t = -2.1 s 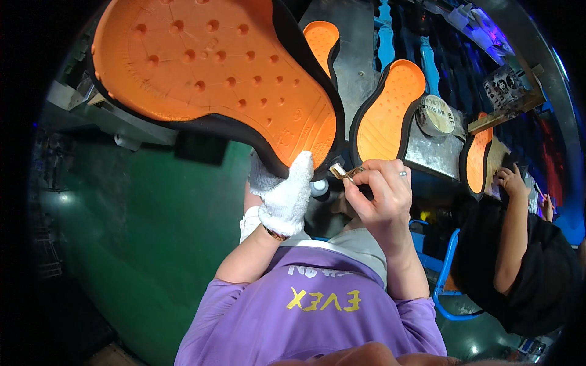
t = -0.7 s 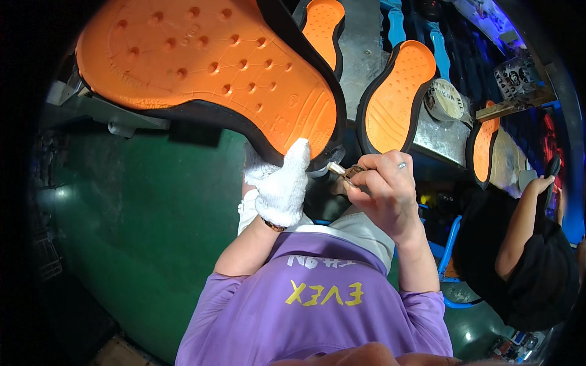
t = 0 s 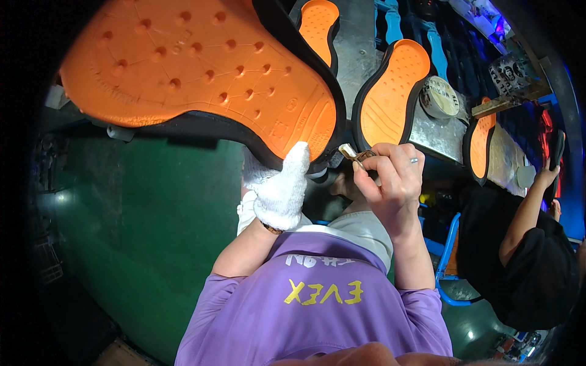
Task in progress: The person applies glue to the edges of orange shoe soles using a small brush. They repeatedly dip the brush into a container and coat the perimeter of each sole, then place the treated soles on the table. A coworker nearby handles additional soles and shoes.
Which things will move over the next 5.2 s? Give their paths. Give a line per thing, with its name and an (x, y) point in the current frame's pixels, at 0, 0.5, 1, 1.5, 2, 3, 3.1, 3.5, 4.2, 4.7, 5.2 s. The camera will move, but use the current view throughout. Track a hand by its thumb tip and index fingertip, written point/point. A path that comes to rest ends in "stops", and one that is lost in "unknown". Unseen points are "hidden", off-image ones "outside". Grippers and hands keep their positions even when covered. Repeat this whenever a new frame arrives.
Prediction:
orange shoe sole with black rim: (215, 81) (217, 82) (210, 87) (209, 86) (203, 89) (212, 89) (214, 89) (206, 89) (206, 93) (207, 94) (204, 100)
small glue brush: (355, 156) (350, 160) (348, 168) (349, 169) (345, 179) (356, 165) (353, 166) (340, 186) (361, 164) (344, 183) (354, 170)
left hand: (303, 158)/(311, 145) (300, 146)/(310, 136) (299, 160)/(310, 146) (295, 160)/(302, 141) (296, 164)/(294, 141) (303, 172)/(308, 149) (304, 174)/(313, 150) (298, 163)/(304, 145) (289, 164)/(279, 151) (296, 173)/(295, 152) (297, 180)/(298, 159)
right hand: (361, 169)/(368, 168) (357, 175)/(362, 174) (355, 182)/(362, 183) (355, 187)/(359, 184) (351, 193)/(359, 191) (361, 183)/(366, 179) (357, 185)/(363, 181) (348, 203)/(353, 198) (365, 183)/(370, 177) (346, 203)/(352, 199) (359, 188)/(365, 184)

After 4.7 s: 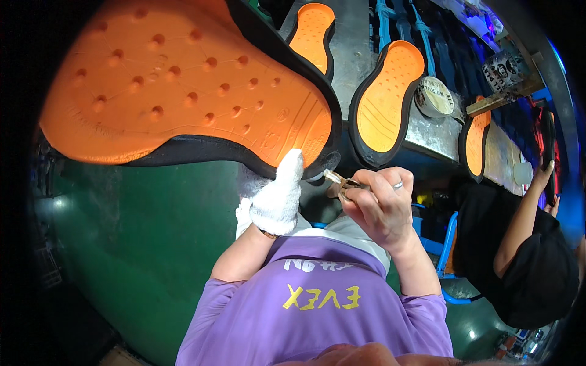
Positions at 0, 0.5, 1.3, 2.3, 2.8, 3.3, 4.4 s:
orange shoe sole with black rim: (205, 97) (203, 103) (204, 96) (198, 107) (213, 84) (340, 43) (338, 52)
orange shoe sole with black rim: (312, 38) (312, 38) (312, 38) (312, 38) (312, 38) (312, 38) (286, 47)
small glue brush: (342, 181) (352, 169) (342, 180) (349, 170) (361, 158) (445, 135) (435, 100)
left hand: (295, 173)/(293, 152) (295, 180)/(296, 159) (296, 160)/(310, 151) (302, 169)/(298, 152) (299, 153)/(286, 132) (325, 62)/(307, 37) (253, 56)/(248, 62)
right hand: (344, 202)/(350, 197) (357, 186)/(363, 182) (349, 203)/(350, 194) (356, 185)/(363, 184) (365, 175)/(370, 171) (450, 144)/(457, 145) (440, 99)/(443, 101)

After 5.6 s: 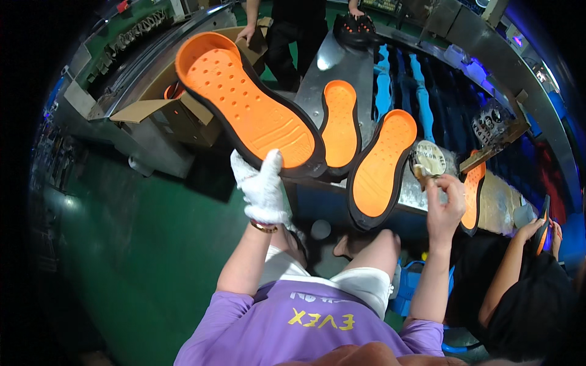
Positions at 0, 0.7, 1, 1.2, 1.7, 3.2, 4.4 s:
orange shoe sole with black rim: (249, 108) (262, 134) (268, 147) (263, 146) (267, 149) (264, 151) (275, 155)
small glue brush: (424, 176) (339, 213) (340, 212) (342, 211) (337, 216) (335, 236) (338, 231)
left hand: (275, 151)/(253, 138) (303, 197)/(282, 185) (306, 202)/(290, 191) (302, 200)/(287, 190) (306, 207)/(274, 186) (300, 201)/(269, 187) (302, 204)/(271, 190)
right hand: (430, 183)/(435, 185) (341, 221)/(350, 223) (343, 219)/(349, 222) (346, 218)/(353, 219) (342, 224)/(348, 224) (342, 245)/(347, 245) (345, 244)/(348, 243)

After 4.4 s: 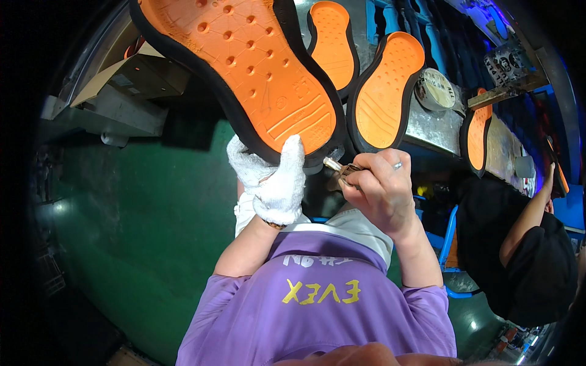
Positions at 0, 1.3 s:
orange shoe sole with black rim: (252, 71) (270, 69)
small glue brush: (341, 169) (355, 159)
right hand: (350, 185)/(355, 183) (359, 172)/(366, 173)

